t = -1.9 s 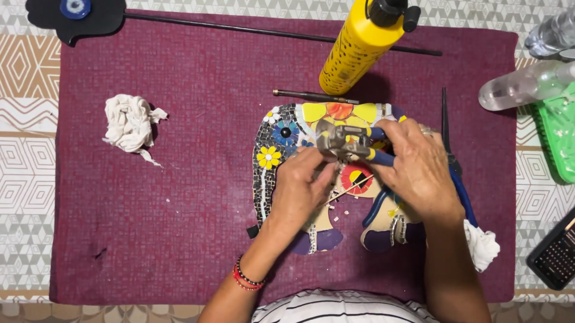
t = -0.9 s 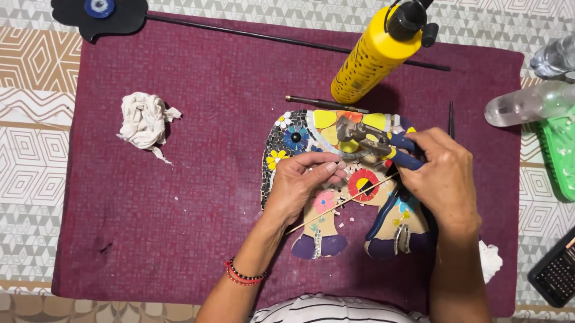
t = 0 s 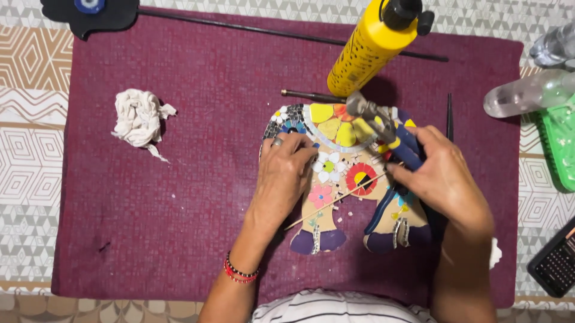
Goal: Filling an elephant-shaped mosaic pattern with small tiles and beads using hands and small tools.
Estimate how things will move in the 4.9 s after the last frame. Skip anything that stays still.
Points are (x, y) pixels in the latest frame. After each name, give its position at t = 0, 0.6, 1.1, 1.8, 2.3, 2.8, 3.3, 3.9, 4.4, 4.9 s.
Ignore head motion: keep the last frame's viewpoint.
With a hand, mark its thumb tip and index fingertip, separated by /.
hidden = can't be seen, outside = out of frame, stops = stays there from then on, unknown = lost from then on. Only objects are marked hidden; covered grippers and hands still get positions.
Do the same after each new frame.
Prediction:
tile nippers with blue and yellow handles: (389, 135) (391, 150) (387, 140) (388, 137) (384, 137) (387, 137) (381, 144) (384, 150) (382, 159) (383, 161)
tiny black mosaic tile: hidden hidden hidden hidden hidden hidden (323, 149) (323, 156) (327, 159) (328, 161)
left hand: (310, 159)/(316, 155) (311, 165)/(315, 159) (320, 161)/(319, 169) (345, 160)/(355, 157) (330, 173)/(346, 164) (353, 167)/(356, 161) (319, 154)/(324, 140) (323, 159)/(320, 155) (321, 160)/(298, 140) (322, 164)/(296, 140)
right hand: (392, 168)/(401, 134) (411, 152)/(405, 135) (391, 162)/(409, 134) (411, 161)/(405, 127) (405, 162)/(401, 128) (399, 166)/(400, 132) (407, 161)/(398, 133) (401, 168)/(397, 137) (405, 180)/(397, 136) (406, 183)/(397, 136)

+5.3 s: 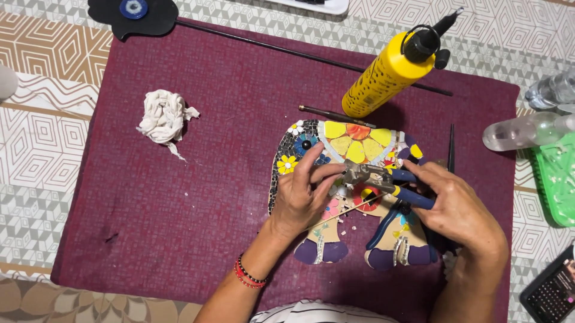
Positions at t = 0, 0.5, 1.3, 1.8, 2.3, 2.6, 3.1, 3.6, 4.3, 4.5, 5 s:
tile nippers with blue and yellow handles: (391, 180) (391, 181) (389, 181) (390, 182) (392, 185) (394, 182) (396, 163) (390, 164) (393, 158) stops
tiny black mosaic tile: (345, 172) (345, 172) (343, 172) (344, 173) (347, 177) (345, 176) (346, 176) (346, 180) (341, 184) (338, 181) (319, 145)
left hand: (337, 174)/(319, 147) (338, 174)/(319, 145) (337, 173)/(315, 141) (337, 172)/(316, 140) (343, 178)/(321, 142) (340, 175)/(320, 140) (345, 180)/(325, 147) (344, 186)/(338, 166) (341, 189)/(328, 177) (335, 186)/(325, 175) (293, 175)/(283, 160)
right hand: (410, 204)/(403, 160) (404, 198)/(396, 168) (403, 198)/(398, 178) (408, 200)/(398, 181) (403, 207)/(402, 188) (410, 202)/(409, 189) (395, 195)/(419, 158) (379, 201)/(416, 148) (342, 188)/(340, 187) (340, 180)/(336, 179) (321, 145)/(321, 143)

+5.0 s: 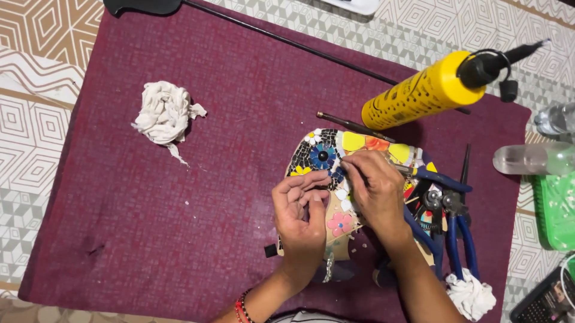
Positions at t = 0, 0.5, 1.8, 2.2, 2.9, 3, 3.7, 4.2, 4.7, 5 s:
tile nippers with blue and yellow handles: (411, 177) (411, 177) (427, 196) (408, 201) (408, 201) (408, 201) (416, 172) (414, 177) (413, 171) (413, 171)
tiny black mosaic tile: (341, 161) (353, 188) (365, 189) (370, 198) (371, 198) (371, 198) (367, 195) (335, 185) (343, 192) (342, 190)
left hand: (316, 195)/(306, 179) (345, 193)/(333, 177) (359, 188)/(353, 172) (363, 197)/(362, 175) (361, 196)/(361, 168) (362, 195)/(361, 167) (360, 195)/(349, 173) (333, 185)/(316, 175) (339, 194)/(326, 179) (336, 193)/(320, 178)
right hand: (344, 161)/(345, 160) (359, 189)/(359, 189) (448, 212)/(439, 182) (421, 219)/(419, 188) (422, 218)/(416, 195) (424, 221)/(416, 198) (409, 205)/(440, 162) (399, 214)/(434, 160) (349, 199)/(342, 198) (346, 195)/(343, 192)

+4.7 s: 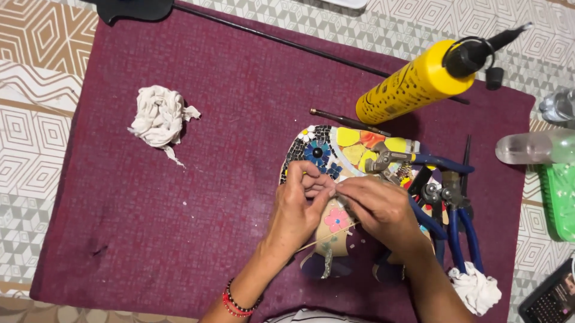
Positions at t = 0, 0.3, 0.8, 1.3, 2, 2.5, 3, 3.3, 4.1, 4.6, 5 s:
tiny black mosaic tile: (335, 188) (335, 186) (336, 184) (331, 178) (338, 154) (330, 157) stops
left hand: (332, 189)/(318, 175) (329, 188)/(312, 174) (331, 187)/(317, 174) (320, 179)/(307, 167) (305, 176)/(297, 149) (305, 177)/(298, 149) (306, 179)/(302, 150) (308, 178)/(305, 151) (318, 178)/(316, 145) (318, 177)/(317, 143) (316, 181)/(310, 142)
right hand: (341, 194)/(334, 193) (337, 190)/(335, 187) (340, 189)/(334, 187) (337, 181)/(331, 179) (342, 156)/(337, 152) (334, 172)/(331, 167) (337, 176)/(328, 163) (338, 173)/(329, 162) (338, 175)/(331, 162) (343, 175)/(336, 165) (358, 225)/(368, 226)

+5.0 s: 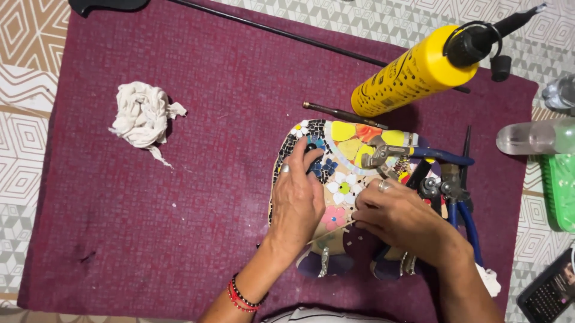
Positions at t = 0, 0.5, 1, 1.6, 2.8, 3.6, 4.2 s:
thin wooden skewer: (340, 228) (367, 210) (405, 219) (401, 227) (395, 231) stops
left hand: (310, 179)/(303, 139) (310, 173)/(299, 138) (315, 177)/(325, 150) (314, 176)/(324, 165) stops
right hand: (355, 223)/(365, 224) (381, 201)/(378, 199) (368, 173)/(385, 195) (342, 172)/(354, 182) (339, 170)/(347, 178) stops

